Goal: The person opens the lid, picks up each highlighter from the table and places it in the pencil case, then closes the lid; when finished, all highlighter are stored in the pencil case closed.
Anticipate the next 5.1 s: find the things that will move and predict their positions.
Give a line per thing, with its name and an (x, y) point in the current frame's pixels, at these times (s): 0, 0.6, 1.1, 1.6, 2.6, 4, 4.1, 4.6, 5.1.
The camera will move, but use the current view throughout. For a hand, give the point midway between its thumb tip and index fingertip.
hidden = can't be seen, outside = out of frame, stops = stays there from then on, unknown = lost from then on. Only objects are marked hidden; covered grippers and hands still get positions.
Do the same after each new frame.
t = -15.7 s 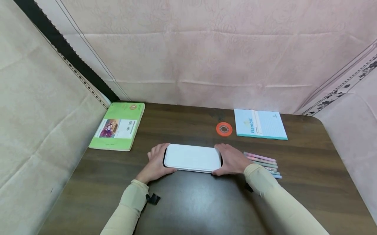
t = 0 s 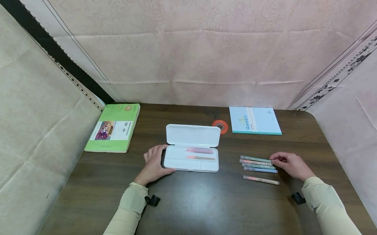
pale green highlighter: (256, 159) (257, 155) (241, 146) (217, 146) (201, 154) stops
right hand: (270, 162) (271, 157) (255, 149) (229, 149) (212, 154) (231, 147) (238, 147) (268, 155) (268, 163)

